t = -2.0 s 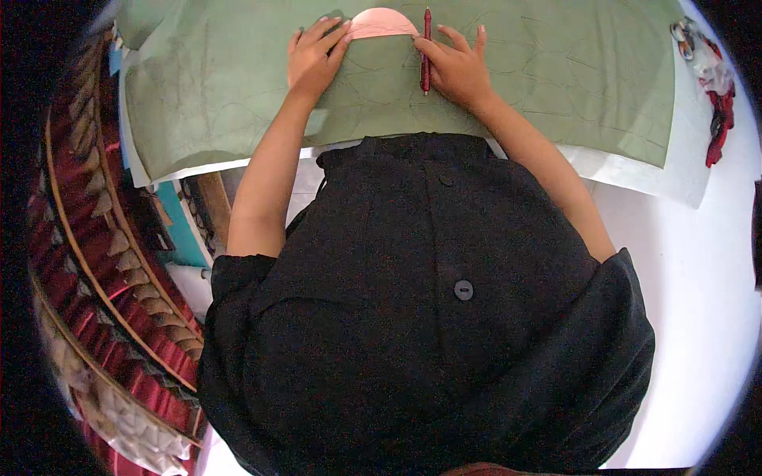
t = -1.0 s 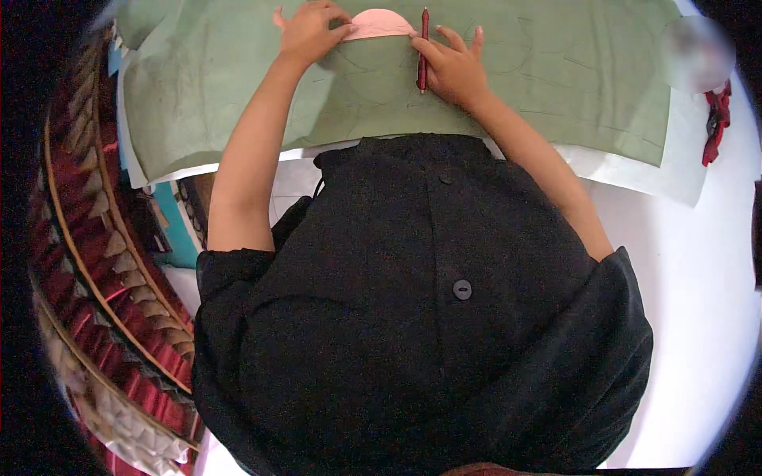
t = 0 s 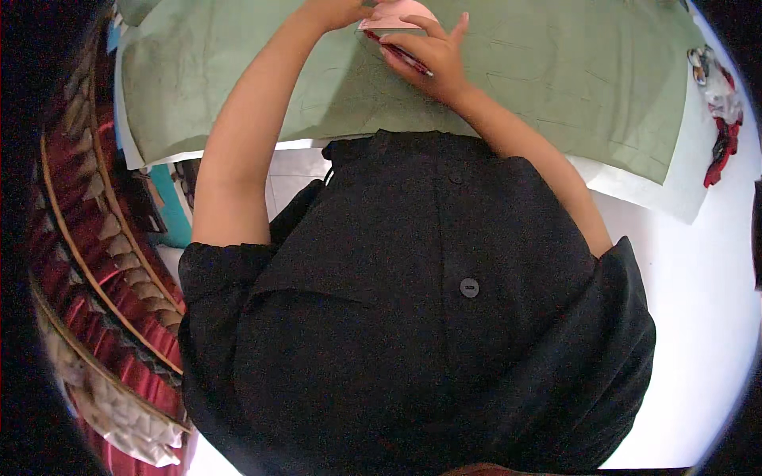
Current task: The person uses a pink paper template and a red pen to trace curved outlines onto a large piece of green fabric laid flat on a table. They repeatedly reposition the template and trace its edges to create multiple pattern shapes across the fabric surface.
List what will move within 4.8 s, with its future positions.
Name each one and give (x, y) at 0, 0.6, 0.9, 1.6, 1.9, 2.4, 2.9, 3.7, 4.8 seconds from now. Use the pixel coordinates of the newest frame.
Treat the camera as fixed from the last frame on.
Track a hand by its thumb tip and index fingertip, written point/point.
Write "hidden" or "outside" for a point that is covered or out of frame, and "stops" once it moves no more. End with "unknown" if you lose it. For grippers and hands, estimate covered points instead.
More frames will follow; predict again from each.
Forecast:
pink semicircular paper template: (399, 14) (406, 16) (410, 18) (418, 20) (413, 21) (396, 21) (394, 20) (398, 20) (391, 20)
red pen: (398, 54) (403, 54) (422, 50) (490, 54) (488, 54) (446, 8) outside (467, 19) (459, 11)
left hand: (373, 14)/outside (382, 16)/outside (383, 15)/(400, 5) (383, 22)/(400, 15) (386, 24)/(400, 19) (374, 44)/(388, 25) (375, 40)/(388, 23) (378, 39)/(390, 24) (382, 46)/(387, 25)
right hand: (388, 54)/(382, 43) (389, 55)/(385, 43) (405, 52)/(405, 41) (471, 52)/(475, 46) (468, 53)/(474, 45) (426, 8)/(429, 3) outside (452, 15)/(454, 12) (439, 13)/(442, 12)

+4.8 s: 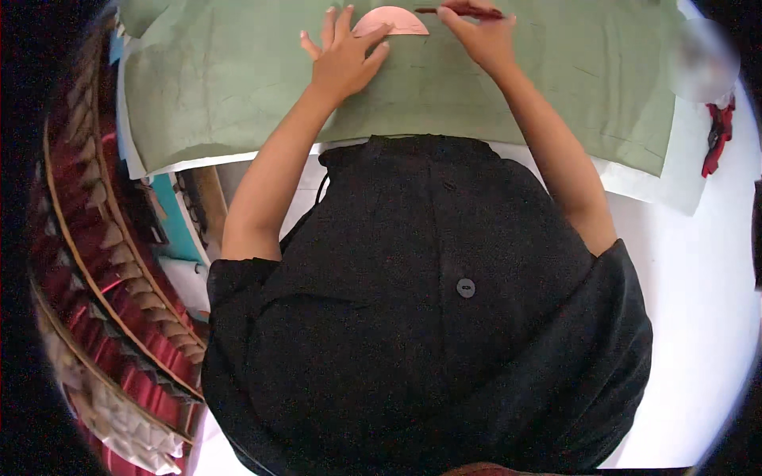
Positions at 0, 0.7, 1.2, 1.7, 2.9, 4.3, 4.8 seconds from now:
pink semicircular paper template: (392, 21) (386, 30) (381, 32) (387, 27) (386, 45) (312, 66) (321, 51)
red pen: (458, 12) (359, 23) (355, 24) hidden (487, 16) (412, 51) (416, 53)
left hand: (384, 47)/(388, 26) (389, 54)/(386, 33) (385, 55)/(381, 37) (386, 53)/(387, 30) (367, 56)/(364, 46) (298, 69)/(300, 63) (307, 46)/(303, 49)
right hand: (439, 13)/(442, 13) (359, 18)/(386, 15) (356, 12)/(377, 14) outside (471, 7)/(465, 7) (402, 67)/(400, 42) (406, 65)/(411, 43)

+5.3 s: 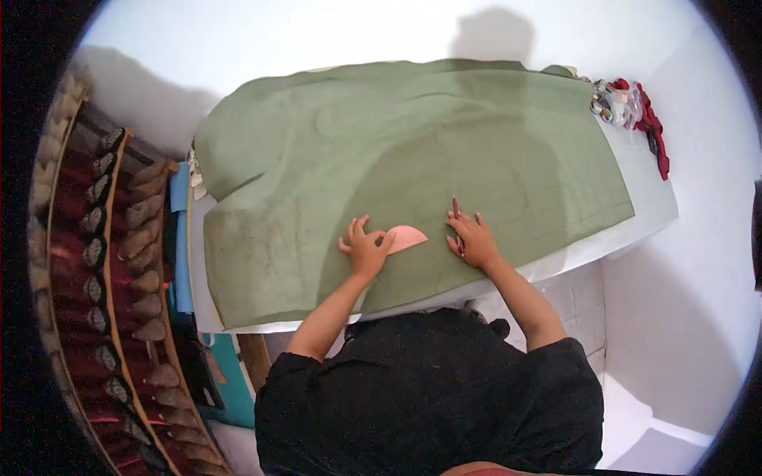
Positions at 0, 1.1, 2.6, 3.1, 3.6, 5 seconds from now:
red pen: (458, 226) (455, 217) (443, 221) (444, 222) (445, 221) (420, 267)
left hand: (394, 238)/(386, 243) (394, 232)/(381, 228) (377, 247)/(385, 236) (377, 247)/(387, 236) (383, 248)/(387, 235) (390, 240)/(394, 198)
right hand: (452, 240)/(452, 224) (448, 231)/(446, 213) (430, 239)/(430, 215) (430, 239)/(431, 215) (432, 234)/(432, 213) (413, 270)/(410, 263)

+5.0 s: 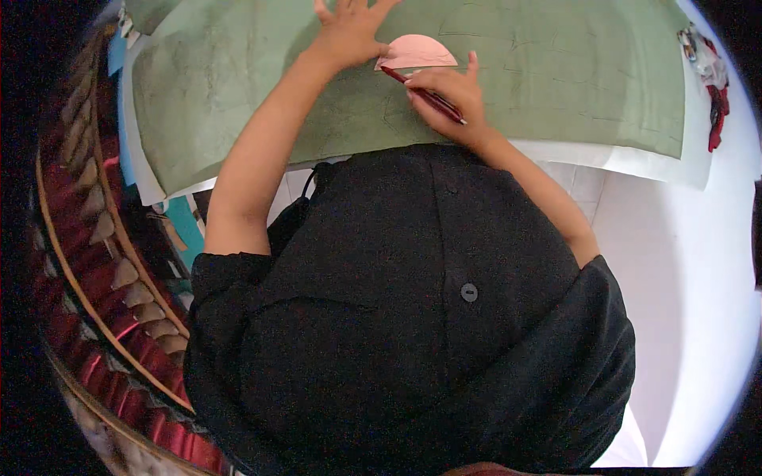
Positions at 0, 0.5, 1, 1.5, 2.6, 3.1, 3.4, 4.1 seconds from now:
pink semicircular paper template: (417, 52) (440, 51) (432, 50) (435, 52) (430, 51) (413, 53) stops
red pen: (424, 95) (444, 91) (438, 86) (462, 84) (514, 77) (481, 38) (429, 21) (421, 17)
left hand: (382, 51)/outside (413, 48)/(445, 15) (406, 57)/(426, 46) (412, 53)/(427, 46) (408, 54)/(421, 48) (385, 61)/(396, 54) (382, 71)/(395, 57) (386, 70)/(396, 56)
right hand: (411, 98)/(408, 86) (429, 95)/(432, 81) (419, 89)/(418, 73) (446, 82)/(449, 74) (493, 75)/(499, 73) (465, 37)/(472, 32) (412, 28)/(423, 19) (404, 26)/(418, 19)

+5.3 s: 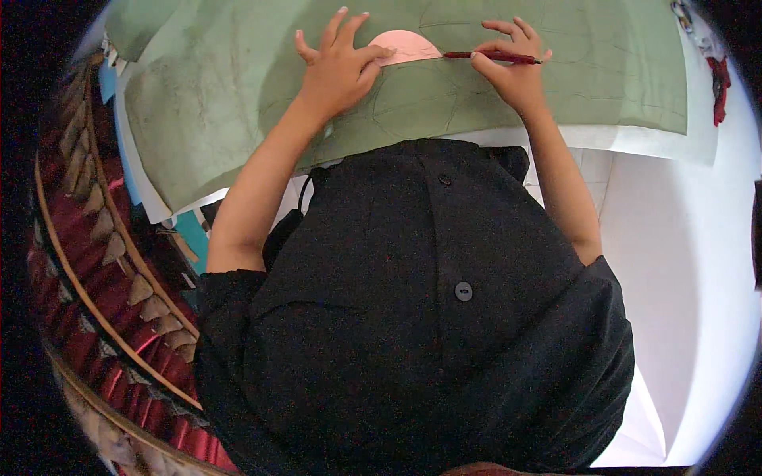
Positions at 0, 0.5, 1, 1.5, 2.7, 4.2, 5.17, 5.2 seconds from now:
pink semicircular paper template: (402, 46) (411, 46) (404, 45) (406, 46) (409, 49) (415, 47) (404, 10) (406, 10)
red pen: (492, 56) (508, 54) (426, 64) (414, 58) (408, 74) (523, 49) (510, 36) (512, 36)
left hand: (376, 62)/(386, 51) (383, 45)/(394, 32) (388, 40)/outside (396, 34)/outside (410, 26)/outside (401, 54)/(395, 21) (385, 22)/outside (388, 24)/outside
right hand: (473, 57)/(478, 55) (484, 51)/(491, 45) (409, 65)/(409, 56) (397, 60)/(400, 47) (391, 74)/(393, 60) (517, 41)/(507, 29) (500, 35)/(497, 27) (501, 36)/(498, 28)

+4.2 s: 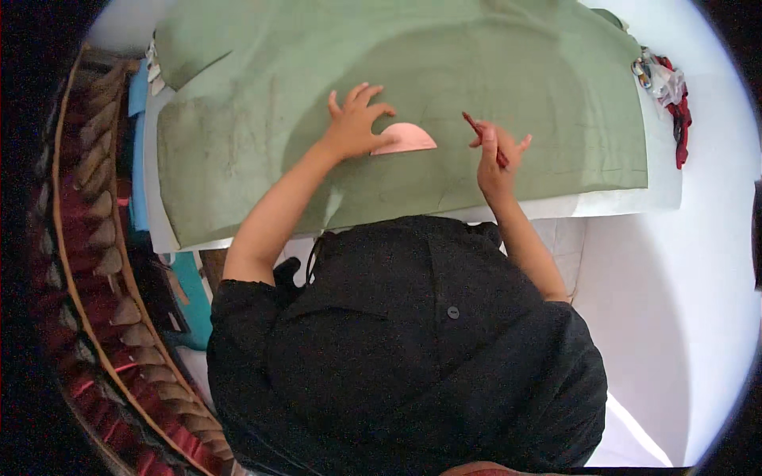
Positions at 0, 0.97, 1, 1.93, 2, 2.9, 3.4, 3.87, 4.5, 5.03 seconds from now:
pink semicircular paper template: (402, 138) (396, 106) stops
red pen: (486, 140) (477, 129) (479, 129) (443, 101) (440, 102) stops
left hand: (391, 143)/(388, 115) (381, 115)/(395, 94) (382, 117)/(396, 95) (389, 121)/(388, 93) (389, 121)/(388, 93) (388, 120)/(387, 94) (389, 119)/(391, 98) (389, 124)/(387, 117) (390, 119)/(390, 99) (391, 119)/(389, 99)
right hand: (481, 134)/(475, 124) (470, 128)/(468, 122) (470, 129)/(468, 123) (433, 108)/(439, 91) (431, 110)/(436, 92) (424, 115)/(430, 96) stops

